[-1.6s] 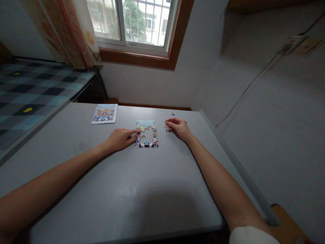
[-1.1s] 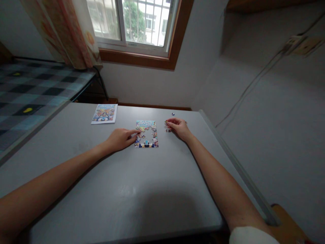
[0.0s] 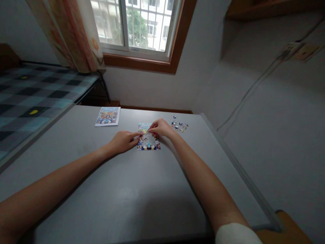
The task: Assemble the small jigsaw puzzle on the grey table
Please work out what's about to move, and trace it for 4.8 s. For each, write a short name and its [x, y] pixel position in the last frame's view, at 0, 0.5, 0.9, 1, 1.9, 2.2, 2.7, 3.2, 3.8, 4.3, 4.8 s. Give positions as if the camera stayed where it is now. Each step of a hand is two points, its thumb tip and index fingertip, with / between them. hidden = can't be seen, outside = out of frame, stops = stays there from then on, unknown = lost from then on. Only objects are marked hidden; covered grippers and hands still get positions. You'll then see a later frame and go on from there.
right hand: [148, 132]/[149, 132] [149, 134]/[149, 133] [149, 133]/[149, 133] [149, 133]/[148, 134] [158, 127]/[157, 128] [173, 123]/[173, 124] [187, 121]/[186, 122] stops

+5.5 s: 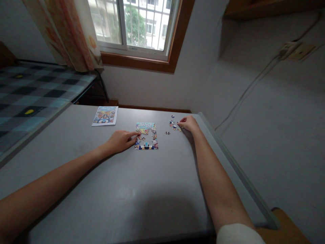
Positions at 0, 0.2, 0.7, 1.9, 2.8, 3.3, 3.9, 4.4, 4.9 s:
dark blue and white jigsaw piece: [168, 134] [168, 134] [168, 134] [168, 134] [167, 133] [166, 132] [150, 131] [146, 134] [146, 134]
right hand: [178, 124]/[180, 124] [178, 125]/[179, 123] [172, 124]/[174, 122] [173, 133]/[174, 130] [169, 135]/[170, 133] [168, 135]/[168, 132] [152, 131]/[150, 132] [148, 135]/[145, 135] [148, 135]/[146, 136]

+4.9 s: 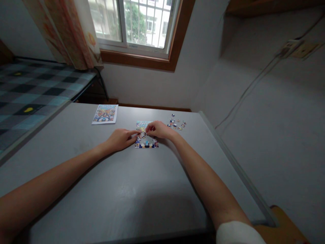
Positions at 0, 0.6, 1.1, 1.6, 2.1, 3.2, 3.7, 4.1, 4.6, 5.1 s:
pale multicolored jigsaw piece: hidden hidden hidden hidden [166, 119] [163, 122] [158, 121] [150, 133] stops
right hand: [148, 133]/[146, 134] [150, 133]/[148, 134] [151, 134]/[147, 135] [152, 131]/[150, 133] [166, 118]/[168, 122] [163, 121]/[164, 126] [159, 120]/[160, 123] [150, 135]/[150, 135] stops

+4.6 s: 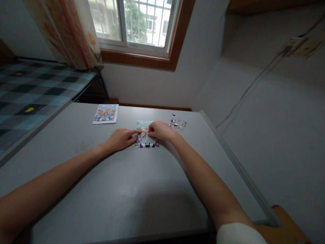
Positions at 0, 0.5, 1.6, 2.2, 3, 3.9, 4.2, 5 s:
left hand: [138, 137]/[140, 133] [138, 137]/[140, 133] [137, 137]/[140, 133] [138, 137]/[140, 133] [136, 137]/[142, 132] [142, 144]/[146, 134] stops
right hand: [150, 135]/[150, 135] [150, 135]/[151, 135] [151, 134]/[150, 135] [151, 133]/[151, 134] [152, 136]/[150, 137] [152, 136]/[150, 138] [152, 135]/[149, 138] [150, 139]/[144, 138]

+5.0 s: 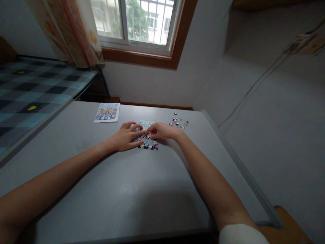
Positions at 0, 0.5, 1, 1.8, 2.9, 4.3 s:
left hand: [143, 143]/[147, 133] [143, 143]/[148, 133] [142, 142]/[148, 133] [142, 142]/[148, 133] [142, 142]/[146, 135] [139, 135]/[140, 128]
right hand: [151, 138]/[146, 137] [151, 138]/[147, 136] [152, 137]/[152, 137] [152, 136]/[152, 137] [150, 135]/[151, 135] [162, 135]/[164, 136]

